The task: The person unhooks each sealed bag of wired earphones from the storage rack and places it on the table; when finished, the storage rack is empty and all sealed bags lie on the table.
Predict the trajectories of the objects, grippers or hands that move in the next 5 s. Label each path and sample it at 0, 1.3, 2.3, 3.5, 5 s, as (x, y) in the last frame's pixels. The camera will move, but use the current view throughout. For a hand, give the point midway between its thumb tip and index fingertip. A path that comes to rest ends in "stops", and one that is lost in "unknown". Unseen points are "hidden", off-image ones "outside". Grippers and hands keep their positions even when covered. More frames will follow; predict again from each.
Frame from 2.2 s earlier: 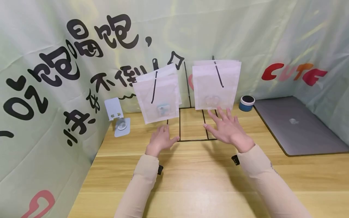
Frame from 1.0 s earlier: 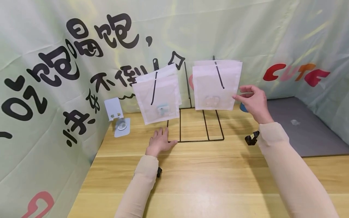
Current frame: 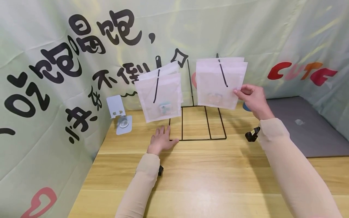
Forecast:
sealed bag of white earphones: (220, 86) (225, 102) (234, 126) (267, 154) (259, 156)
right hand: (238, 90) (247, 108) (262, 132) (288, 150) (286, 148)

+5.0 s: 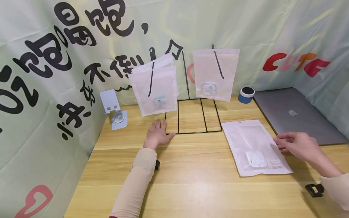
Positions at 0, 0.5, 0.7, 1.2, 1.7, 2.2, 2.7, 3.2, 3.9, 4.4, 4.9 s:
glossy sealed bag of blue earphones: (215, 74) (215, 74) (215, 74) (215, 74) (215, 75) (216, 75) (216, 75) (218, 80) (222, 95) (226, 105) (221, 129)
right hand: (280, 139) (275, 123) (266, 107) (246, 84) (232, 76) (228, 74) (228, 74) (230, 80) (236, 98) (244, 111) (240, 134)

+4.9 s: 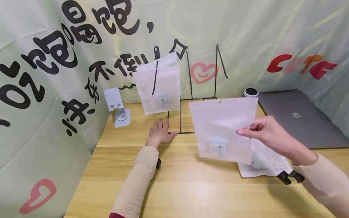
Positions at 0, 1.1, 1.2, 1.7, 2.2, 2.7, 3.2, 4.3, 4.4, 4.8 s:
glossy sealed bag of blue earphones: (224, 130) (213, 167) (213, 167) (210, 169) stops
right hand: (243, 135) (224, 159) (224, 161) (229, 167) (232, 158) (228, 122) (222, 124) stops

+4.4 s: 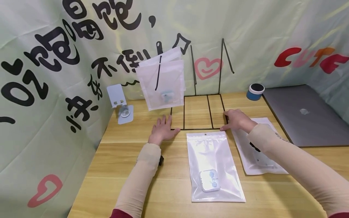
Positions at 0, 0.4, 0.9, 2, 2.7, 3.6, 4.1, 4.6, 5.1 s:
sealed bag of teal earphones: (162, 85) (162, 85) (162, 85) (161, 86) (160, 101) (158, 140) (162, 160) (166, 167) (166, 168)

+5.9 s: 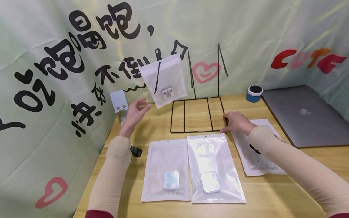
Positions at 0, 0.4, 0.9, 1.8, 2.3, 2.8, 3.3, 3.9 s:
sealed bag of black earphones: (164, 80) (165, 80) (165, 79) (162, 90) (159, 103) (157, 113) (141, 129) (123, 157)
left hand: (151, 102) (156, 87) (159, 86) (154, 94) (149, 106) (146, 117) (129, 132) (112, 154)

